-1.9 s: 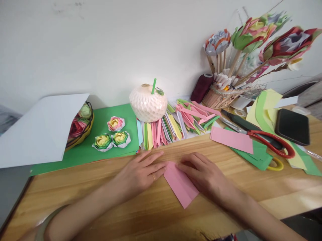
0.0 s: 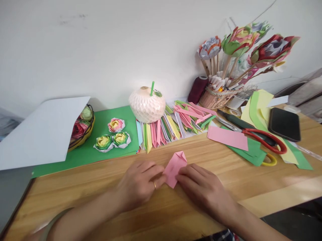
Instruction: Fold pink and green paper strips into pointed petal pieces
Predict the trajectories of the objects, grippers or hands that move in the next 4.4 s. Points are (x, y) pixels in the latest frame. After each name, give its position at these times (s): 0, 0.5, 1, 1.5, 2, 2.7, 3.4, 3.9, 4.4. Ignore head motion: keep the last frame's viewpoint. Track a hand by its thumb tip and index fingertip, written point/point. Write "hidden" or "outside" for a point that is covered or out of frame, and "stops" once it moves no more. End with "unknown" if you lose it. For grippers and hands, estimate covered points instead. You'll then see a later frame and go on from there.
pink paper folded into a pointed petal: (175, 169) (175, 168) (174, 166) (174, 166) (179, 167) (174, 177) (173, 178) stops
left hand: (165, 176)/(167, 175) (166, 181)/(167, 181) (166, 184)/(165, 186) (166, 184)/(168, 183) (166, 179)/(167, 175) (159, 170)/(167, 164) stops
right hand: (182, 182)/(176, 183) (177, 181)/(176, 186) (178, 175)/(179, 182) (179, 173)/(179, 180) (182, 185)/(173, 181) (176, 159)/(176, 159) (177, 166)/(169, 163) (176, 169)/(169, 166) (178, 170)/(170, 166)

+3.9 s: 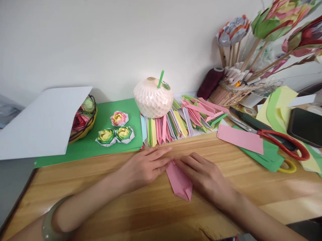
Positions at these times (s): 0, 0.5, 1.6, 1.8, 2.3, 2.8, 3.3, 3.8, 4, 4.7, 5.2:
pink paper folded into a pointed petal: (179, 181) (179, 180) (182, 167) (182, 165) (184, 163) stops
left hand: (166, 168)/(172, 163) (163, 167)/(171, 163) (173, 175)/(171, 174) (174, 174)/(171, 174) (174, 171)/(170, 175) (169, 165)/(172, 170) (171, 163)/(172, 166) (172, 161)/(172, 165) (171, 161)/(172, 165) (174, 162)/(177, 165) (178, 167)/(182, 164)
right hand: (183, 170)/(174, 166) (184, 171)/(175, 165) (198, 164)/(193, 164) (198, 166)/(194, 166) (201, 168)/(197, 171) (197, 166)/(197, 171) (196, 162)/(199, 169) (196, 159)/(199, 168) (196, 159)/(198, 166) (203, 172)/(190, 168) (198, 177)/(186, 169)

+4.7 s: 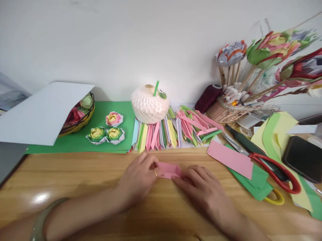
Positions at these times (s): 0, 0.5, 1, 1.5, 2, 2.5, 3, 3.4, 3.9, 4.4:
pink paper folded into a pointed petal: (167, 170) (167, 170) (166, 172) (163, 181) (165, 178) (169, 180) (170, 178) (169, 176) stops
left hand: (157, 170)/(160, 173) (159, 176)/(164, 174) (145, 176)/(157, 175) (147, 175)/(154, 171) (163, 171)/(166, 173) (159, 179)/(159, 180) (160, 180)/(161, 182) (161, 179)/(159, 180) (161, 178)/(160, 181) (159, 174)/(160, 180)
right hand: (182, 185)/(172, 179) (179, 190)/(168, 179) (187, 193)/(173, 183) (183, 226)/(167, 206) (183, 179)/(172, 172) (184, 184)/(177, 177) (184, 181)/(182, 184) (184, 178)/(182, 182) (184, 176)/(182, 182) (184, 175)/(183, 182)

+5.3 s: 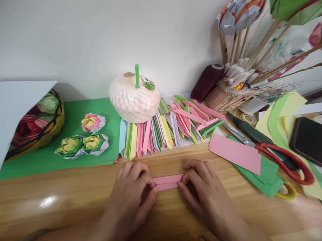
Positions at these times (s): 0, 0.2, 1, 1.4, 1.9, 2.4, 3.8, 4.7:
pink paper folded into a pointed petal: (168, 182) (167, 182) (168, 180) (169, 182) (173, 183) (170, 182) (162, 193) (162, 190)
left hand: (151, 182)/(152, 189) (148, 178)/(148, 184) (147, 193)/(167, 183) (141, 196)/(167, 189) (145, 201)/(168, 192) (146, 205)/(165, 194) (156, 200)/(157, 200) (151, 190)/(157, 189)
right hand: (183, 179)/(183, 184) (184, 178)/(184, 184) (177, 205)/(168, 183) (180, 214)/(171, 184) outside/(165, 192) (169, 233)/(165, 189) (171, 200)/(170, 197) (175, 183)/(180, 187)

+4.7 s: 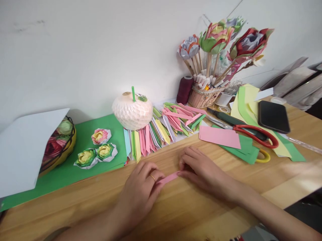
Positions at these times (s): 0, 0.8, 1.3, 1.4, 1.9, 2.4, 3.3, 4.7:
pink paper folded into a pointed petal: (169, 178) (168, 190) (171, 191) (173, 189) (175, 184) (195, 119) hidden hidden
pink rectangular paper strip: (219, 137) (219, 137) (219, 137) (219, 137) (219, 137) (219, 137) (236, 122) (171, 185)
left hand: (160, 180)/(164, 178) (163, 189)/(166, 192) (160, 187)/(166, 197) (160, 187)/(164, 197) (158, 184)/(160, 194) (155, 182)/(155, 187) (157, 185)/(157, 193) (153, 188)/(155, 187)
right hand: (179, 170)/(183, 172) (179, 190)/(171, 195) (179, 192)/(186, 203) (180, 190)/(189, 198) (192, 177)/(201, 190) (207, 116)/(199, 117) (245, 126)/(235, 127) (186, 178)/(185, 172)

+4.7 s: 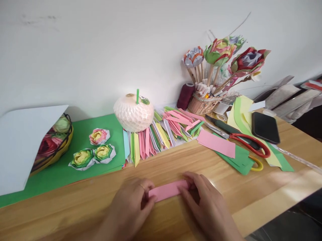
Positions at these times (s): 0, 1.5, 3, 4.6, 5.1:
pink rectangular paper strip: (169, 191) (176, 187) (173, 172) (171, 176) (174, 172)
left hand: (151, 193)/(152, 192) (158, 199)/(171, 196) (150, 194)/(163, 185) (140, 190)/(161, 187) unknown
right hand: (184, 184)/(183, 178) (186, 178)/(189, 187) (190, 198)/(184, 166) (187, 167)/(187, 171) (184, 192)/(182, 185)

